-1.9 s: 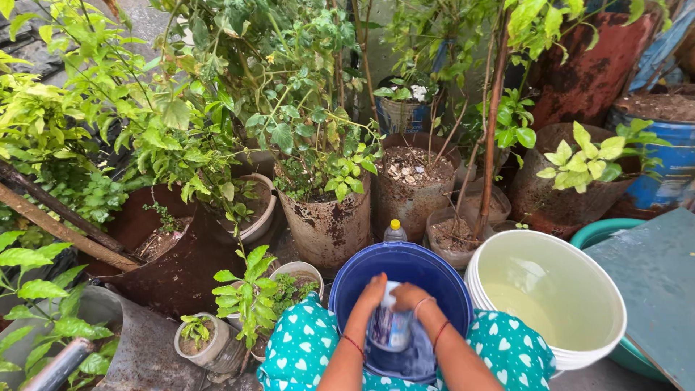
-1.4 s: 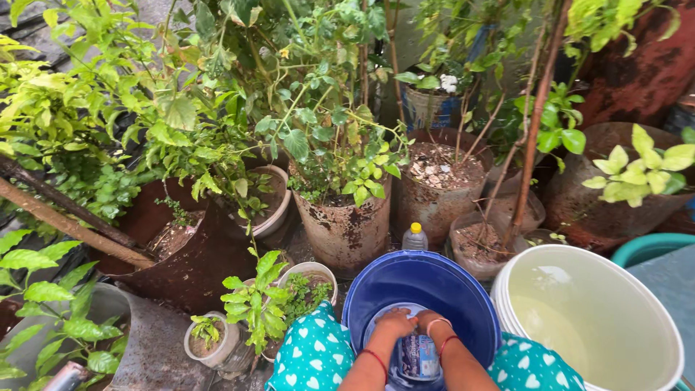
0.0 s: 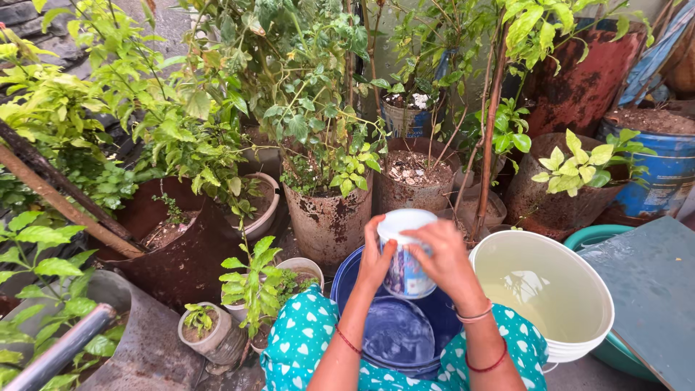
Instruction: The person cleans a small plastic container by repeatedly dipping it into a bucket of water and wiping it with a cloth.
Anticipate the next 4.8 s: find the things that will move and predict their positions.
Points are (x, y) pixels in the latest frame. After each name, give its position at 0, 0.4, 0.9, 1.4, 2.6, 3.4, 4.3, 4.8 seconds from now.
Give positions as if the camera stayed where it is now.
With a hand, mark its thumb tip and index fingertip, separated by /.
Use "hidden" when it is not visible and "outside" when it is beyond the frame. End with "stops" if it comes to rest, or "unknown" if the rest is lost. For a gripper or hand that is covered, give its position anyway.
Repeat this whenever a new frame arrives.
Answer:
small white plastic tub with blue label: (409, 255) (463, 253) (556, 133) (416, 291) (399, 325) (403, 307) (401, 300) (457, 258)
left hand: (395, 241)/(382, 217) (429, 254)/(421, 202) (543, 133)/(532, 93) (397, 238)/(401, 237) (400, 287)/(392, 285) (395, 283)/(386, 281) (368, 251)/(375, 245) (425, 246)/(429, 201)
right hand: (409, 251)/(409, 232) (437, 273)/(484, 217) (545, 105)/(588, 75) (400, 266)/(407, 255) (387, 321)/(387, 303) (374, 314)/(367, 300) (390, 286)/(391, 272) (438, 266)/(457, 248)

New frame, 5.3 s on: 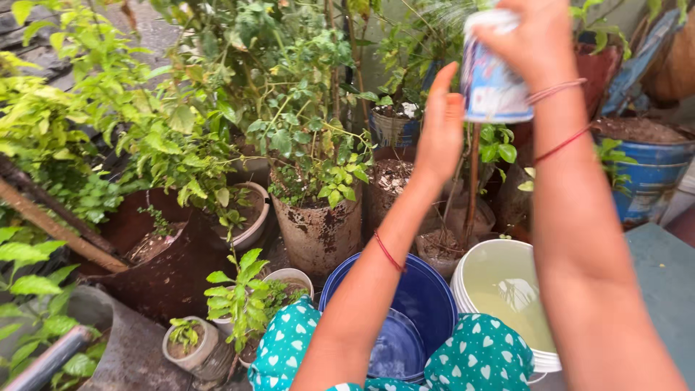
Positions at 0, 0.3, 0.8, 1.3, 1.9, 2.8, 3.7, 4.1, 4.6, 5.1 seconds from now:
small white plastic tub with blue label: (497, 67) (424, 211) (383, 342) (381, 346) (379, 329) (409, 280) (382, 302) (370, 333) (378, 349) (377, 338)
left hand: (454, 99)/(447, 70) (389, 184)/(393, 174) (373, 305)/(368, 304) (374, 326)/(373, 324) (371, 305)/(365, 297) (373, 262)/(383, 230) (354, 253)/(361, 257) (372, 305)/(364, 309) (381, 310)/(371, 314) (377, 300)/(369, 299)
right hand: (478, 34)/(498, 7) (410, 191)/(420, 173) (380, 329)/(374, 318) (373, 321)/(374, 321) (373, 309)/(371, 311) (389, 297)/(419, 246) (360, 283)/(370, 266) (372, 343)/(370, 327) (373, 331)/(376, 327) (373, 312)/(373, 311)

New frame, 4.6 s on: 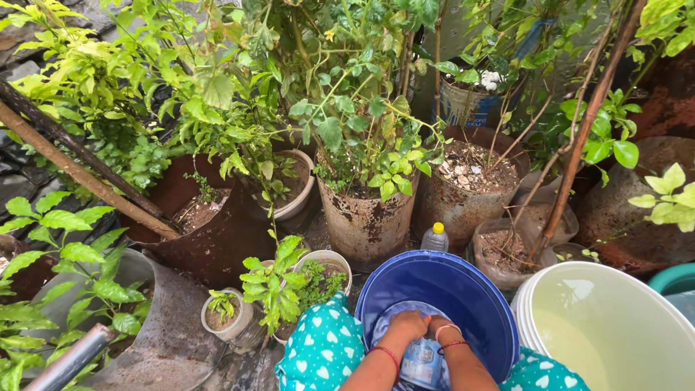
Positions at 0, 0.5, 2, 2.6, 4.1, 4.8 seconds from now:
small white plastic tub with blue label: (421, 356) (422, 344) (411, 235) (419, 337) (436, 298) outside
left hand: (430, 316)/(418, 316) (427, 305)/(418, 299) (333, 133)/(337, 98) (416, 284)/(411, 290) (414, 268)/(411, 251) (373, 257)/(368, 168)
right hand: (418, 335)/(422, 329) (421, 315)/(420, 312) (371, 216)/(392, 145) (415, 337)/(418, 319) (434, 294)/(439, 275) outside

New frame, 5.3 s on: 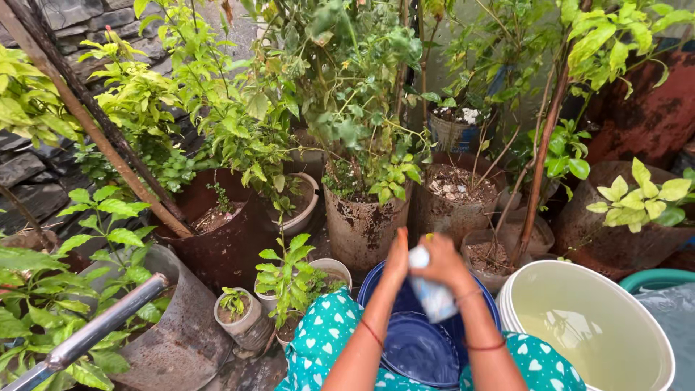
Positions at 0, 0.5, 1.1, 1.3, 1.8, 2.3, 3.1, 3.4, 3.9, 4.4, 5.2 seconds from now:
small white plastic tub with blue label: (431, 286) (420, 345) (420, 345) (422, 341) (431, 317) (462, 265) (478, 265) (438, 339) (427, 343) (426, 340) (431, 312)
left hand: (400, 226)/(406, 225) (422, 292)/(413, 301) (432, 305)/(418, 305) (429, 302)/(417, 301) (413, 280)/(405, 279) (434, 238)/(436, 213) (446, 222)/(450, 219) (431, 298)/(422, 293) (438, 313)/(430, 301) (438, 312)/(433, 300) (423, 285)/(410, 276)
right hand: (413, 270)/(420, 244) (423, 338)/(421, 320) (418, 326)/(420, 322) (422, 318)/(426, 315) (431, 301)/(430, 289) (444, 268)/(465, 232) (459, 240)/(466, 221) (421, 318)/(423, 306) (425, 327)/(428, 326) (426, 330)/(428, 328) (434, 307)/(437, 295)

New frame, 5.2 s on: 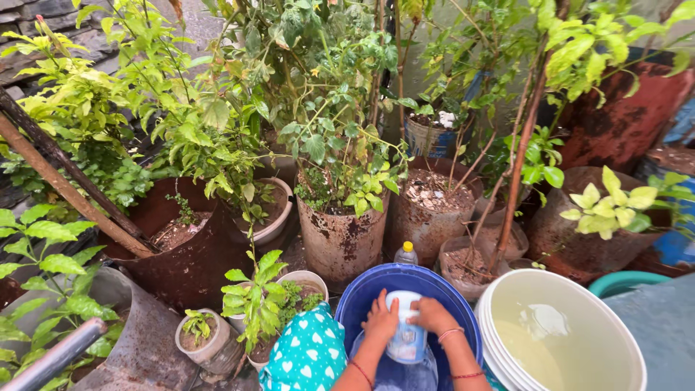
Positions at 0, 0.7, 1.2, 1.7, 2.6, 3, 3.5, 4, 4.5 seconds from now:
small white plastic tub with blue label: (405, 328) (471, 327) (518, 97) (426, 303) (405, 356) (404, 352) (417, 325) (447, 294) (567, 155)
left hand: (396, 299)/(383, 290) (435, 305)/(442, 251) (419, 74)/(420, 38) (399, 248)/(406, 247) (415, 317)/(403, 313) (411, 317)/(398, 313) (401, 294)/(394, 288) (421, 269)/(411, 238) (444, 226)/(447, 200)
right hand: (408, 323)/(411, 309) (452, 325)/(473, 300) (487, 55)/(506, 16) (410, 286)/(412, 272) (399, 339)/(399, 336) (398, 328)/(399, 323) (415, 314)/(414, 301) (428, 291)/(451, 252) (542, 137)/(600, 78)

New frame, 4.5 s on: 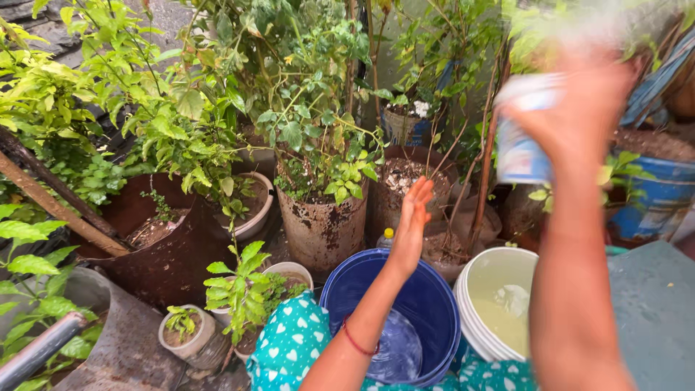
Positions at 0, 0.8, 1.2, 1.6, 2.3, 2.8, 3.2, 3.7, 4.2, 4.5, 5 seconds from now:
small white plastic tub with blue label: (530, 130) (385, 337) (388, 337) (391, 334) (407, 282) (503, 284) (693, 113) (416, 281) (390, 326) (385, 329) (391, 329)
left hand: (420, 203)/(423, 179) (388, 296)/(380, 296) (396, 301)/(387, 298) (396, 300)/(385, 297) (386, 258)/(387, 246) (457, 277)/(467, 220) (503, 179)/(506, 125) (399, 229)/(403, 222) (387, 283)/(376, 282) (393, 294)/(381, 291) (398, 299)/(386, 295)
right hand: (507, 114)/(557, 56) (383, 326)/(384, 315) (383, 326)/(387, 321) (384, 321)/(387, 316) (408, 278)/(409, 266) (464, 303)/(522, 274) (609, 127)/(662, 95) (412, 265)/(424, 249) (392, 318)/(392, 306) (387, 325)/(389, 315) (386, 320)/(389, 315)

